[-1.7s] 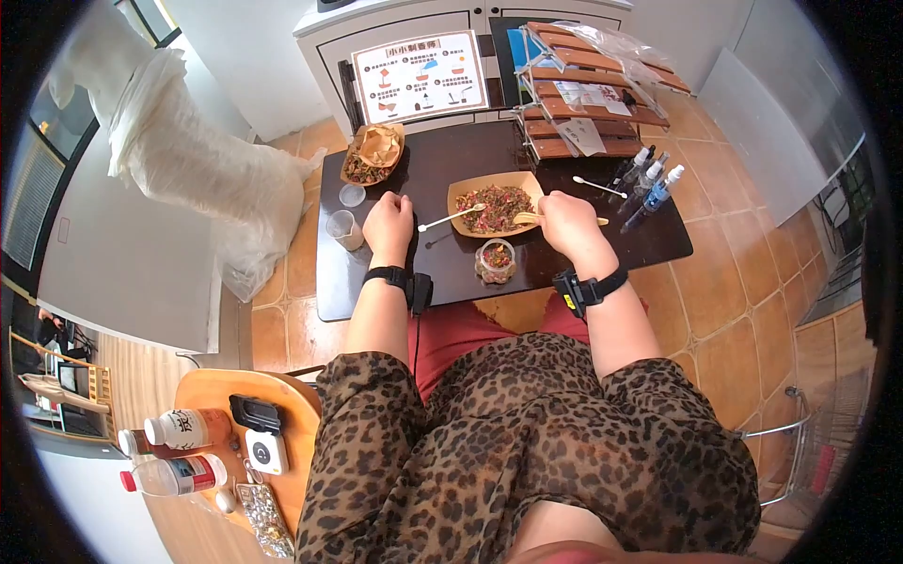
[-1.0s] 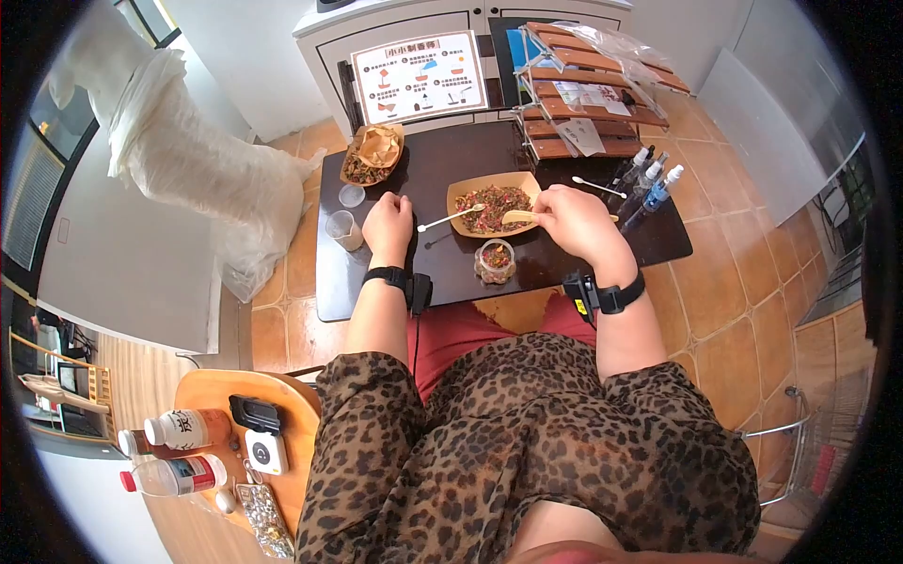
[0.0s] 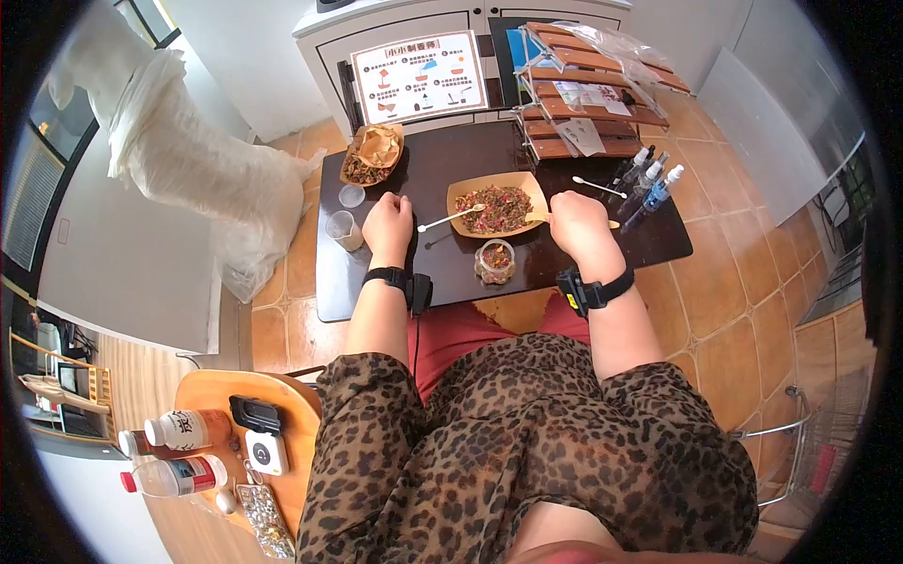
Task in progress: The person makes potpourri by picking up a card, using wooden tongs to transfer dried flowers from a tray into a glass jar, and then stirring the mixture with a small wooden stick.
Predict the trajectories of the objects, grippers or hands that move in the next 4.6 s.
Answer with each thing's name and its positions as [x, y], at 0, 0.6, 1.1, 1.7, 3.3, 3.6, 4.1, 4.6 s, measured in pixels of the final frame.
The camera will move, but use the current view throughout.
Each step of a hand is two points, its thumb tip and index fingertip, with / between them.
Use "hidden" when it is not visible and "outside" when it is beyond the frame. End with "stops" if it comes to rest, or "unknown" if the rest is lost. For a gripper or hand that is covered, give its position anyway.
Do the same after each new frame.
wooden tongs: [540, 217] [537, 214] [536, 206] [519, 234] [527, 202] [521, 221] [520, 220] [501, 218]
right hand: [561, 217]/[559, 219] [556, 214]/[553, 215] [547, 207]/[553, 208] [534, 235]/[539, 233] [540, 206]/[544, 205] [536, 223]/[541, 220] [533, 222]/[540, 220] [512, 223]/[517, 219]

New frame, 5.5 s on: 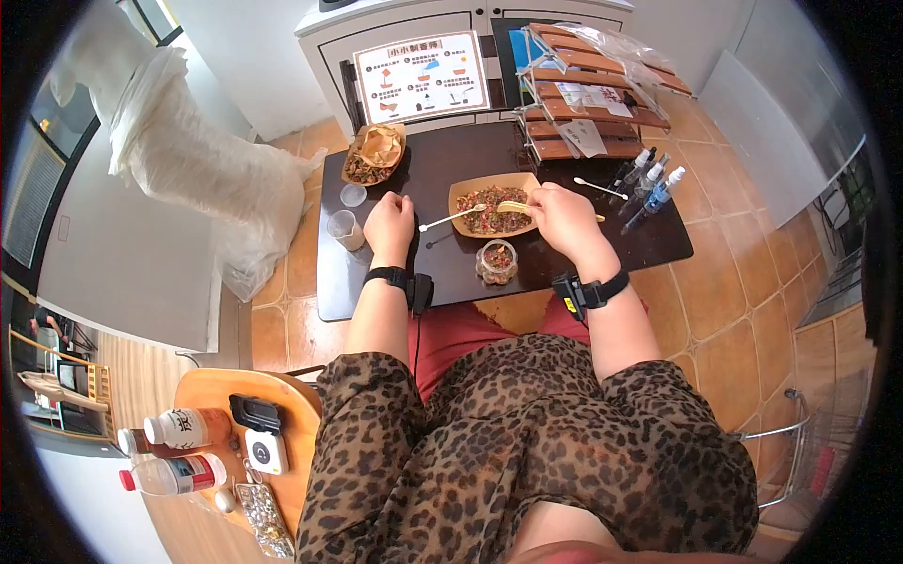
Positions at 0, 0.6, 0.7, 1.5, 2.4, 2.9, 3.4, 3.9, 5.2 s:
wooden tongs: [518, 207] [519, 237] [519, 231] [514, 221] [526, 219] stops
right hand: [530, 211]/[534, 209] [532, 235]/[535, 232] [531, 232]/[536, 229] [526, 222]/[530, 221] [540, 221]/[547, 217] stops

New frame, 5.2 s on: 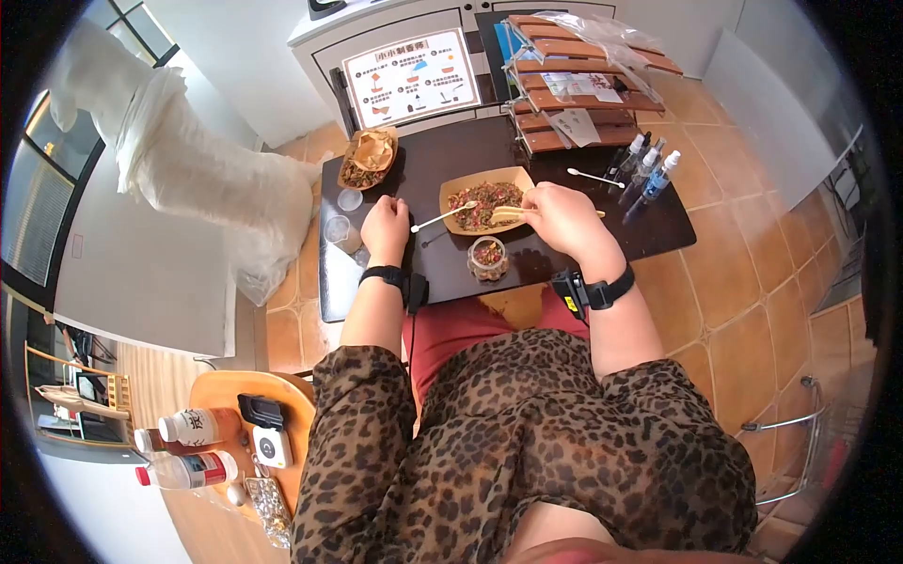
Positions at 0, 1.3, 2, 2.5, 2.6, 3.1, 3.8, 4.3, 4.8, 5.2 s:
wooden tongs: [514, 213] [517, 186] [517, 191] [504, 224] [504, 233] [517, 193] [520, 195] [520, 188] [505, 231] [508, 206]
right hand: [525, 218]/[532, 213] [526, 189]/[533, 188] [530, 196]/[536, 195] [519, 224]/[522, 220] [518, 231]/[520, 227] [526, 198]/[534, 197] [533, 201]/[537, 198] [533, 192]/[538, 192] [519, 228]/[523, 225] [521, 211]/[527, 206]

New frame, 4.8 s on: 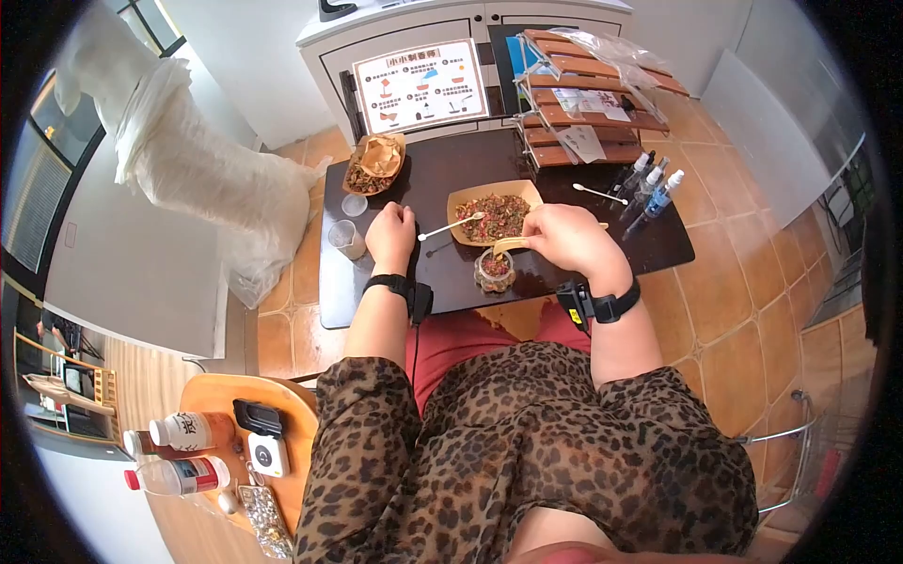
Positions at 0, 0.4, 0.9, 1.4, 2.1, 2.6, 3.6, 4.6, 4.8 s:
wooden tongs: [515, 243] [518, 219] [506, 214] [495, 223] [521, 209] [516, 236] [519, 224] [516, 242] [516, 221]
right hand: [529, 241]/[533, 238] [532, 223]/[537, 219] [514, 219]/[521, 218] [507, 225]/[512, 225] [533, 213]/[539, 213] [530, 236]/[535, 234] [535, 224]/[535, 225] [530, 239]/[535, 237] [528, 226]/[533, 224]

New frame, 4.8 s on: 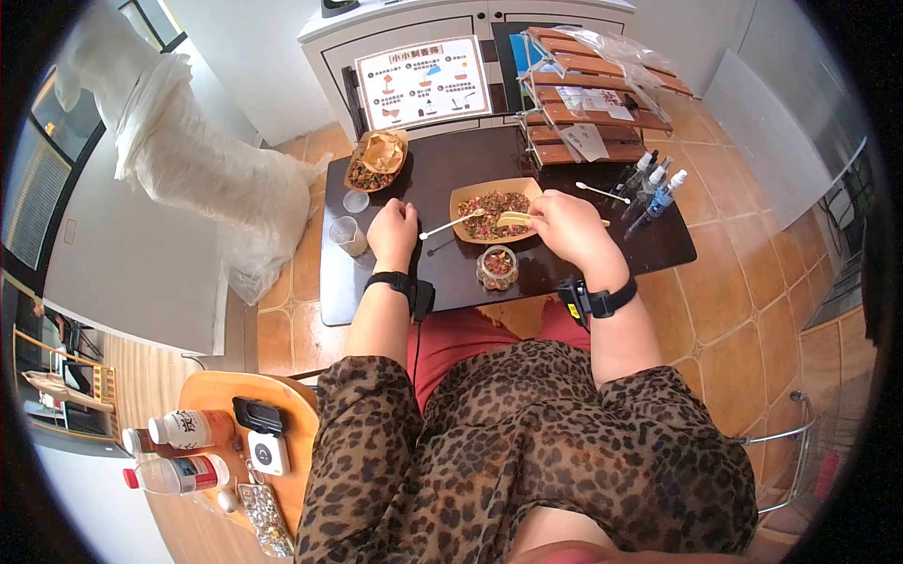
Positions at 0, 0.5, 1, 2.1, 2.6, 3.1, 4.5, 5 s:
wooden tongs: [519, 219] [499, 229] [502, 222] [520, 222] [505, 229] [509, 225] [530, 217] [524, 225]
right hand: [531, 224]/[536, 221] [510, 232]/[515, 228] [516, 222]/[520, 222] [530, 227]/[538, 224] [518, 233]/[522, 229] [520, 228]/[526, 225] [540, 221]/[547, 217] [540, 224]/[541, 224]

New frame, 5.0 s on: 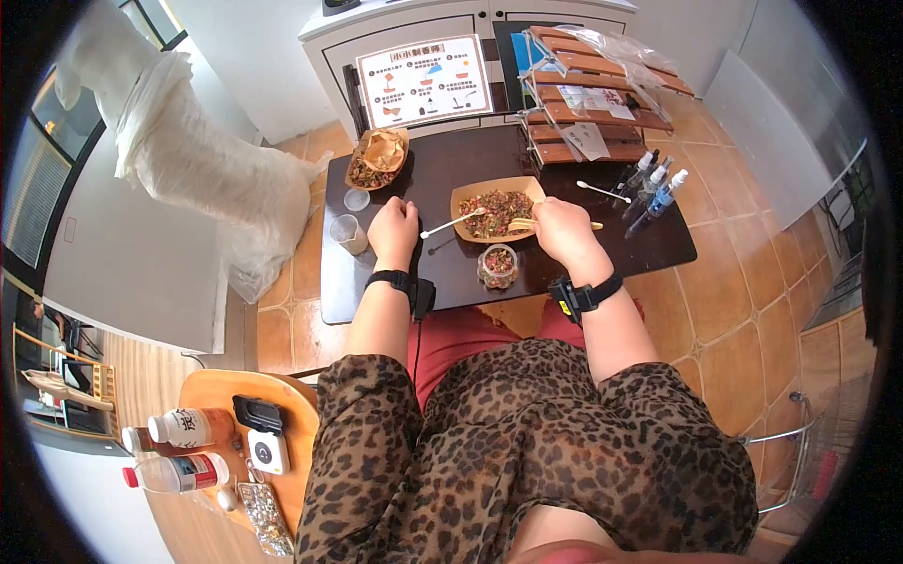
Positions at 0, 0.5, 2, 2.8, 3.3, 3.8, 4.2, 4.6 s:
wooden tongs: [525, 224] [530, 215] [521, 207] [515, 203] [525, 195] [518, 239] [532, 206] [522, 213]
right hand: [541, 223]/[542, 223] [541, 218]/[546, 216] [531, 212]/[536, 211] [526, 208]/[529, 206] [539, 202]/[542, 200] [536, 240]/[538, 235] [545, 214]/[551, 209] [534, 221]/[539, 216]

